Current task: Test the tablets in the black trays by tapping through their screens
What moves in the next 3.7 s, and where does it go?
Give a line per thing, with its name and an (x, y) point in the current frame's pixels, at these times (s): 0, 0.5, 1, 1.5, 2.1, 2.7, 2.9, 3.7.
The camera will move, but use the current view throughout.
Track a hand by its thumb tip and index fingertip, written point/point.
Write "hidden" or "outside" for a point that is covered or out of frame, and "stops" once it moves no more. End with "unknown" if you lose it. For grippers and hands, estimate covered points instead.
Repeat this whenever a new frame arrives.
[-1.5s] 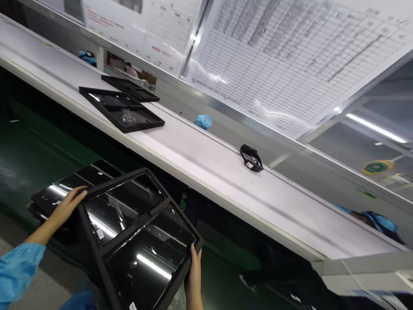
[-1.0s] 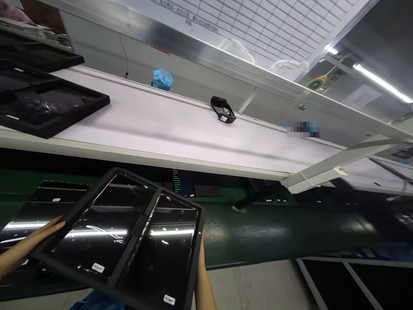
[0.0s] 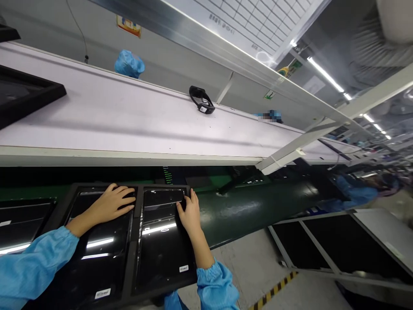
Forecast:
black tray with two tablets: (134, 244) (134, 241) (133, 241) (131, 241) (130, 240) (132, 237) (130, 236) (145, 218)
left hand: (130, 206)/(135, 202) (76, 217)/(80, 203) (46, 253)/(47, 235) (51, 259)/(56, 239) (72, 217)/(77, 203) (51, 239)/(48, 218) (58, 228)/(54, 210) (52, 230)/(66, 223)
right hand: (179, 203)/(182, 196) (177, 201)/(183, 195) (179, 202)/(183, 196) (181, 203)/(185, 195) (186, 233)/(181, 225) (183, 201)/(186, 190) (179, 201)/(187, 188) (200, 201)/(193, 206)

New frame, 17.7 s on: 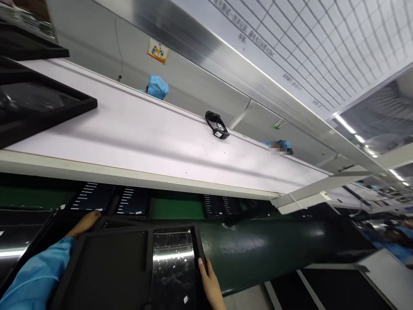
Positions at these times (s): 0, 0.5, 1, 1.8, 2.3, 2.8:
black tray with one tablet: (143, 269) (139, 275) (133, 308) (123, 308) (162, 266) (123, 309)
right hand: (201, 259)/(203, 255) (201, 272)/(200, 269) (190, 279)/(194, 262) (180, 254)/(185, 244) (181, 261)/(185, 251) (189, 253)/(186, 246)

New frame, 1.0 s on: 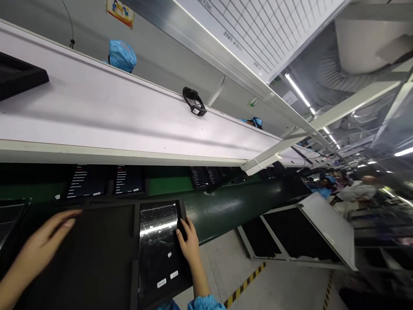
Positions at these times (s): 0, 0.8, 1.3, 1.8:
black tray with one tablet: (132, 257) (125, 260) (155, 227) (125, 260)
left hand: (72, 221)/(79, 214) (90, 254)/(92, 244) unknown
right hand: (179, 230)/(181, 219) (169, 216)/(173, 208) (170, 220)/(173, 213) (176, 213)/(174, 209)

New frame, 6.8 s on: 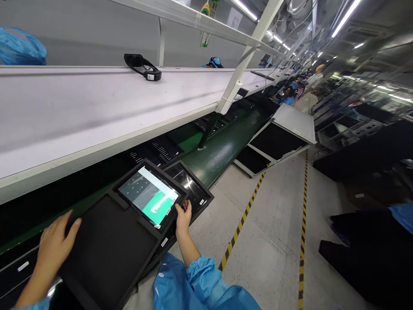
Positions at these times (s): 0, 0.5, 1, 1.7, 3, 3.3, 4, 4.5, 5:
black tray with one tablet: (129, 222) (132, 217) (144, 221) stops
right hand: (178, 202)/(187, 197) (166, 173)/(171, 165) (159, 181)/(161, 178) (160, 182)/(161, 173) (159, 185)/(161, 174) (158, 179)/(161, 176) (162, 176)/(162, 176) (162, 176)/(162, 176) (148, 196)/(143, 191)

